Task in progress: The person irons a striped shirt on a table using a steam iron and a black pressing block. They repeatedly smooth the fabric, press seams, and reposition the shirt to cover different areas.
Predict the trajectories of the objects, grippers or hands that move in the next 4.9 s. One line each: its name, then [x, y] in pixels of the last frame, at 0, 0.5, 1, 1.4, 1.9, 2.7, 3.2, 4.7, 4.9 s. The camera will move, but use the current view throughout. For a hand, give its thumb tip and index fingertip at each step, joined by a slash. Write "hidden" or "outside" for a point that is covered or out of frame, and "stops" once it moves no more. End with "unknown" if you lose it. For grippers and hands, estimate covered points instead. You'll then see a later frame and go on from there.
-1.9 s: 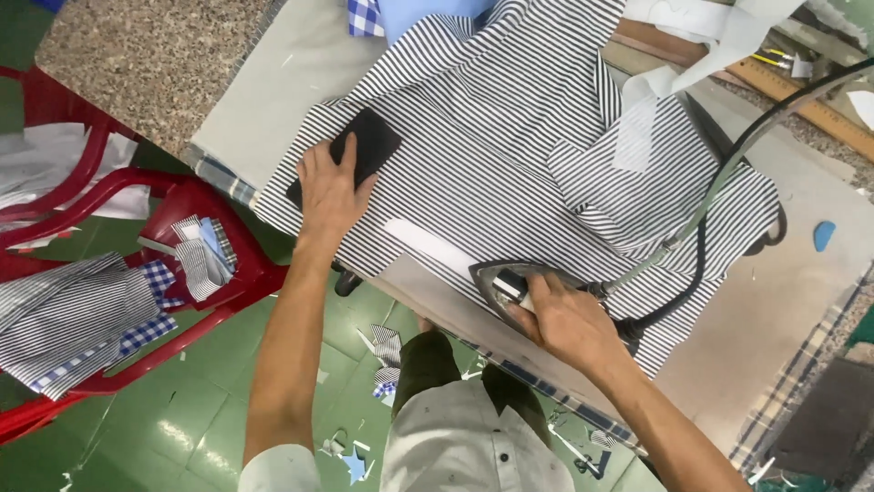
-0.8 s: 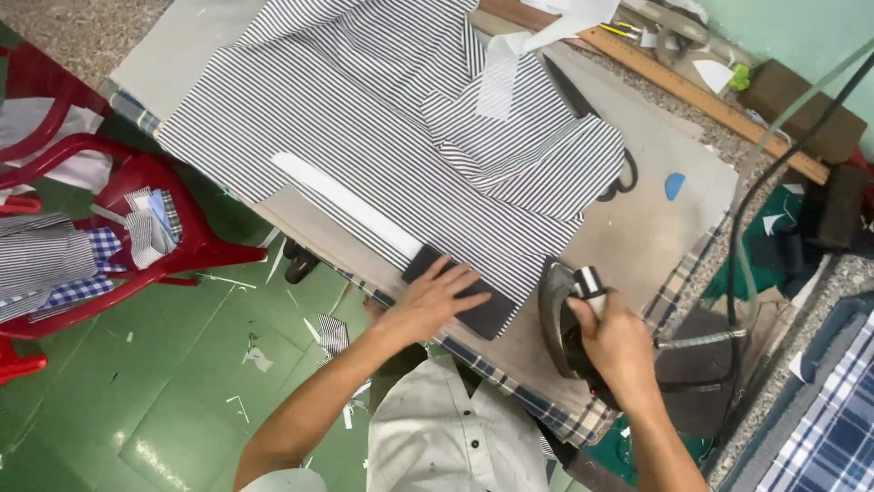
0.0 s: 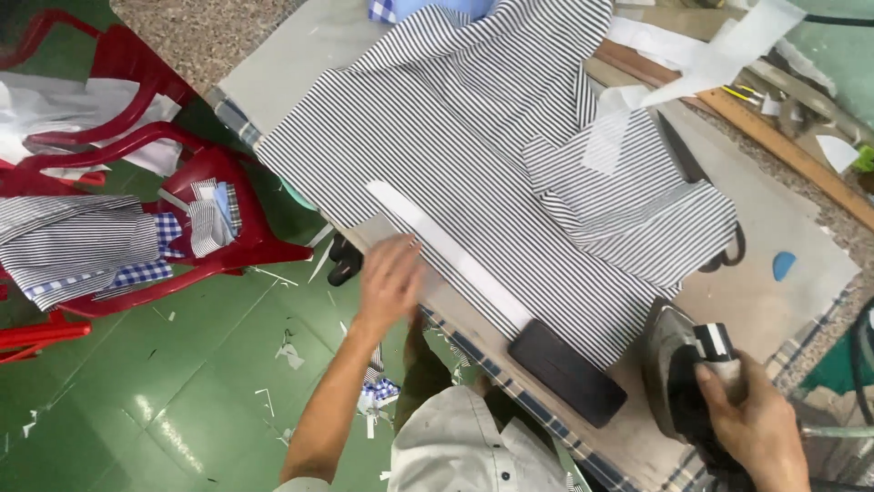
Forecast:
steam iron: [694, 383] [483, 259] [486, 269] [498, 280] [466, 243] [464, 244] [464, 243] [436, 221] [436, 221]
left hand: [423, 265]/[421, 246] [340, 204]/[340, 195] [418, 256]/[419, 212] [419, 258]/[420, 212] [366, 193]/[345, 160] [396, 237]/[400, 198] [394, 232]/[398, 195] [378, 214]/[381, 180] [379, 214]/[380, 178]
right hand: [701, 371]/[739, 356] [465, 259]/[489, 240] [468, 277]/[492, 251] [480, 289]/[503, 264] [443, 250]/[469, 230] [444, 253]/[468, 228] [446, 254]/[467, 225] [416, 228]/[445, 220] [416, 228]/[444, 219]

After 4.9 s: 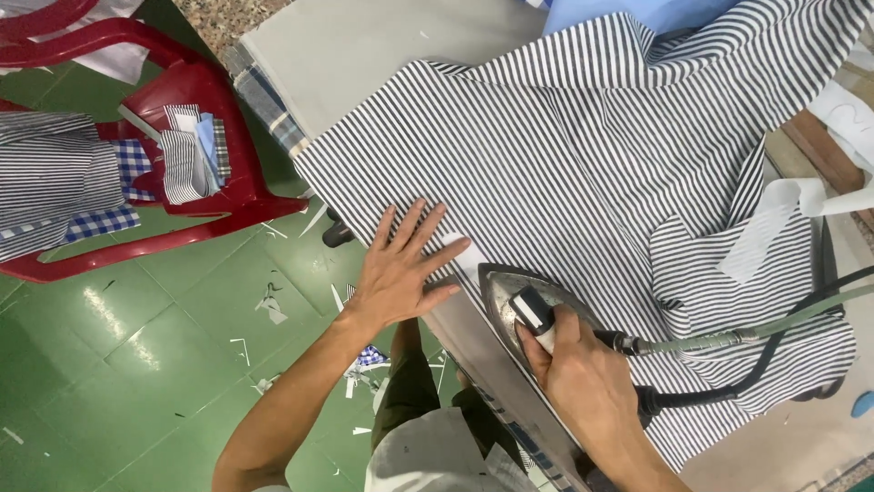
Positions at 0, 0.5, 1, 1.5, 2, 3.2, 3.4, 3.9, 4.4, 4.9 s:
steam iron: [549, 331] [533, 306] [528, 302] [531, 300] [518, 283] [577, 374] [576, 374] [576, 369] [595, 396] [577, 372]
left hand: [464, 287]/[472, 238] [460, 285]/[468, 235] [455, 293]/[456, 242] [454, 289]/[454, 240] [448, 288]/[448, 241] [444, 282]/[447, 242] [443, 281]/[448, 242] [444, 284]/[452, 243] stops
right hand: [523, 336]/[557, 327] [505, 309]/[546, 298] [501, 305]/[539, 293] [505, 305]/[539, 298] [492, 292]/[530, 281] [625, 450]/[611, 415] [595, 446]/[608, 394] [555, 384]/[581, 344] [586, 442]/[612, 412] [556, 384]/[576, 334]

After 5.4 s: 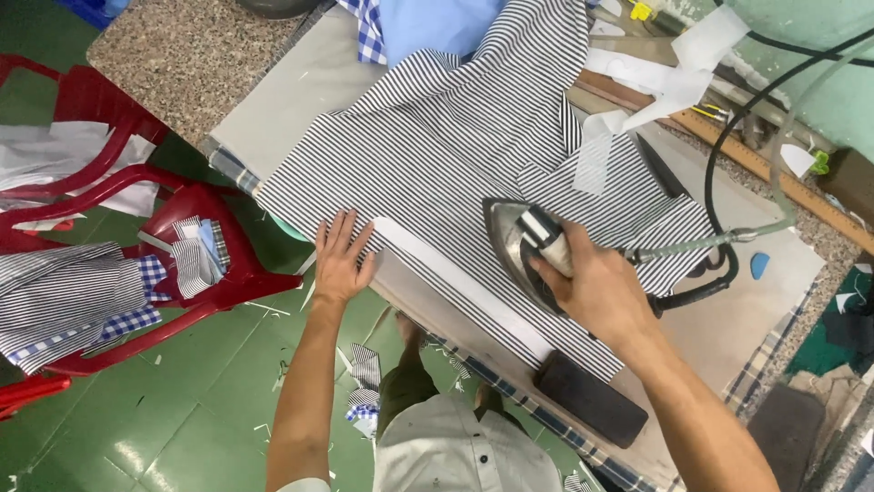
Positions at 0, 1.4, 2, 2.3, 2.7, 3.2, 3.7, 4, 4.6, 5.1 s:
steam iron: [546, 254] [444, 261] [394, 227] [400, 232] [406, 238] [389, 222] [360, 205] [364, 207] [394, 229] [375, 220]
black pressing block: [590, 399] [590, 399] [590, 399] [590, 399] [564, 361] [522, 327] stops
left hand: [374, 252]/[375, 223] [374, 251]/[372, 223] [367, 256]/[350, 225] [540, 384]/[523, 348] [536, 386]/[564, 338] [433, 294]/[423, 285] [399, 272]/[361, 253] stops
right hand: [537, 270]/[561, 233] [426, 257]/[446, 232] [378, 224]/[406, 208] [376, 217]/[399, 210] [374, 227]/[400, 216] [364, 217]/[390, 201] [333, 199]/[359, 175] [332, 194]/[357, 174] [362, 218]/[390, 208] [345, 215]/[376, 202]

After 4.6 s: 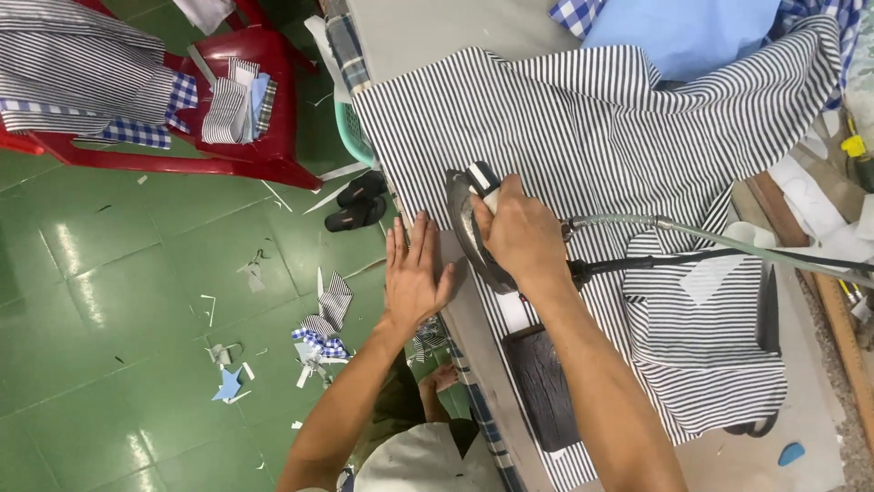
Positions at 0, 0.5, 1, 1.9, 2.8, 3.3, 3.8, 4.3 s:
steam iron: [496, 228] [484, 207] [468, 183] [487, 216] [477, 198] [464, 171] [481, 210] [497, 240]
left hand: [453, 265]/[431, 222] [453, 266]/[433, 223] [456, 269]/[435, 225] [560, 408]/[557, 381] [461, 259]/[442, 219] [456, 251]/[421, 208] [450, 251]/[410, 205] [448, 250]/[408, 206]
right hand: [472, 198]/[504, 202] [458, 184]/[494, 187] [445, 154]/[480, 154] [461, 186]/[494, 187] [452, 174]/[488, 175] [439, 145]/[475, 148] [459, 178]/[491, 182] [469, 216]/[501, 221]

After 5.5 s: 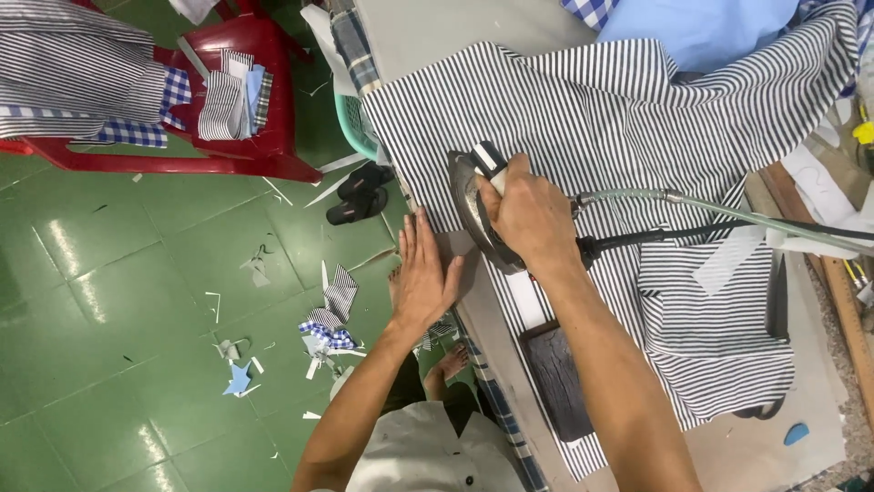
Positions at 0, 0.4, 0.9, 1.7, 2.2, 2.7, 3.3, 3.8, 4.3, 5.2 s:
black pressing block: [560, 380] [559, 382] [556, 380] [511, 323] [533, 337] [538, 331] [382, 311] [451, 89] [456, 79] [454, 83]
left hand: [461, 260]/[422, 215] [543, 379]/[548, 339] [562, 451]/[600, 397] [525, 351]/[549, 341] [511, 359]/[561, 349] [515, 357]/[568, 351] [346, 321]/[398, 312] [447, 122]/[468, 77] [451, 84]/[468, 72] [453, 85]/[466, 65]

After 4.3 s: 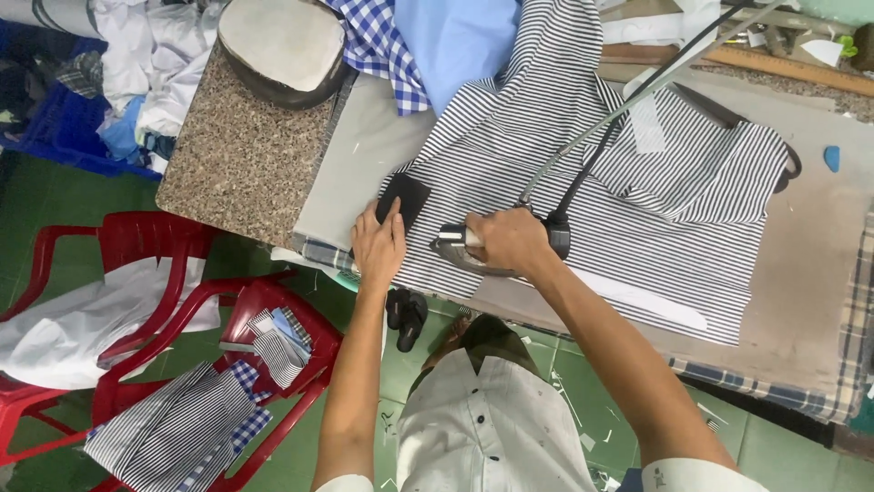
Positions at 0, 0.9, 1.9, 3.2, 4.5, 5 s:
steam iron: [497, 243] [499, 241] [568, 265] [753, 313] [614, 275] [701, 297]
black pressing block: [396, 209] [397, 212] [434, 248] [517, 258] [458, 244] [464, 244]
left hand: [397, 216]/[398, 199] [399, 215]/[394, 198] [441, 272]/[460, 227] [521, 292]/[541, 243] [461, 271]/[483, 226] [468, 271]/[487, 226]
right hand: [473, 251]/[472, 226] [475, 253]/[475, 229] [539, 271]/[553, 261] [722, 318]/[734, 310] [579, 269]/[601, 264] [682, 268]/[696, 278]

